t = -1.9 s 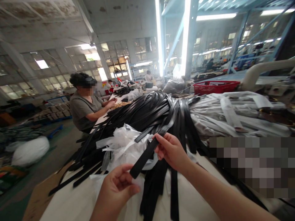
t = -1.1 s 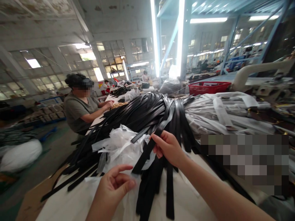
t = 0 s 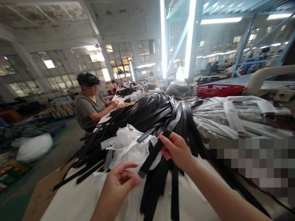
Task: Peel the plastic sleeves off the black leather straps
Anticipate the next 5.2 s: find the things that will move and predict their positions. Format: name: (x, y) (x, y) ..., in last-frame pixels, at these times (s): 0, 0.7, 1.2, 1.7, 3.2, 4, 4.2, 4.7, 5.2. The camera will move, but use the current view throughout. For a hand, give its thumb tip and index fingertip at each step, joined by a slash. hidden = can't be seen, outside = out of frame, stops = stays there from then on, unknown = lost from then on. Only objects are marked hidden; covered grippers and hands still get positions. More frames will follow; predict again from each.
black leather strap: (172, 125) (163, 135) (160, 138) (161, 137) (154, 140) (145, 169) (146, 183) (144, 183) outside
clear plastic sleeve: (135, 201) (138, 211) outside (129, 216) (129, 189) (131, 203) (133, 209) (135, 206) outside
left hand: (142, 176)/(137, 166) (144, 182)/(138, 170) (142, 182)/(138, 171) (142, 177)/(136, 167) (129, 172)/(127, 161) (139, 175)/(134, 167) (145, 179)/(139, 172) (146, 176)/(139, 171) (147, 192)/(140, 181)
right hand: (160, 136)/(159, 140) (137, 175)/(142, 180) (147, 155)/(148, 164) (147, 150)/(145, 161) (172, 111)/(174, 112) (153, 167)/(146, 156) (147, 194)/(143, 172) (167, 157)/(162, 154) (156, 208)/(148, 184)

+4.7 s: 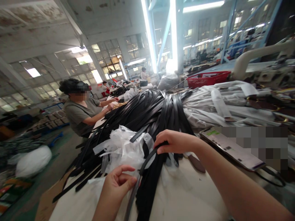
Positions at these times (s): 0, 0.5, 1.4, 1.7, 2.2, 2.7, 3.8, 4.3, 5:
black leather strap: (137, 182) outside hidden hidden hidden hidden hidden hidden hidden
clear plastic sleeve: (130, 206) outside hidden hidden hidden hidden hidden hidden hidden
left hand: (138, 175)/(133, 171) (139, 191)/(134, 181) unknown
right hand: (157, 154)/(154, 151) (148, 205)/(142, 183) unknown

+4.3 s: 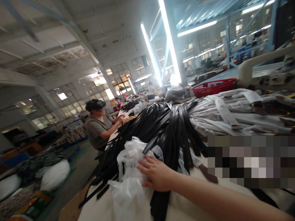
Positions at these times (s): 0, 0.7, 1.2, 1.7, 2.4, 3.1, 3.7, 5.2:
black leather strap: (160, 131) (160, 131) (160, 131) (160, 131) (159, 129) (152, 134) (155, 131) (156, 130)
clear plastic sleeve: hidden (148, 178) (144, 184) (147, 185) (136, 195) (142, 196) (147, 191) (148, 197)
right hand: (142, 187)/(137, 167) (146, 178)/(148, 183) (141, 179)/(143, 177) (143, 178)/(147, 179) (149, 140)/(150, 143) (144, 176)/(144, 175) (145, 176)/(148, 175) (148, 157)/(148, 160)

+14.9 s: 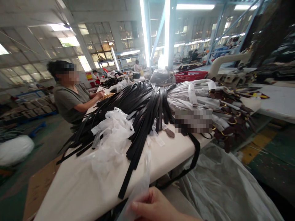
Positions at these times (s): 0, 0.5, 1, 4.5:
clear plastic sleeve: (136, 196) (141, 187) (137, 209) (131, 209)
right hand: (133, 206)/(129, 212) (150, 160)/(149, 164) (133, 194)/(127, 182) (145, 178)/(149, 180)

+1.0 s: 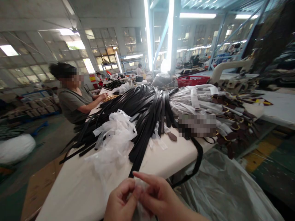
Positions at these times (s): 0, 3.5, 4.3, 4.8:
clear plastic sleeve: (141, 210) (134, 210) (138, 218) outside
black leather strap: hidden (171, 126) (153, 137) (158, 150)
right hand: (137, 195)/(130, 183) (149, 179)/(153, 182) (139, 189)/(134, 194) (145, 197)/(135, 198)

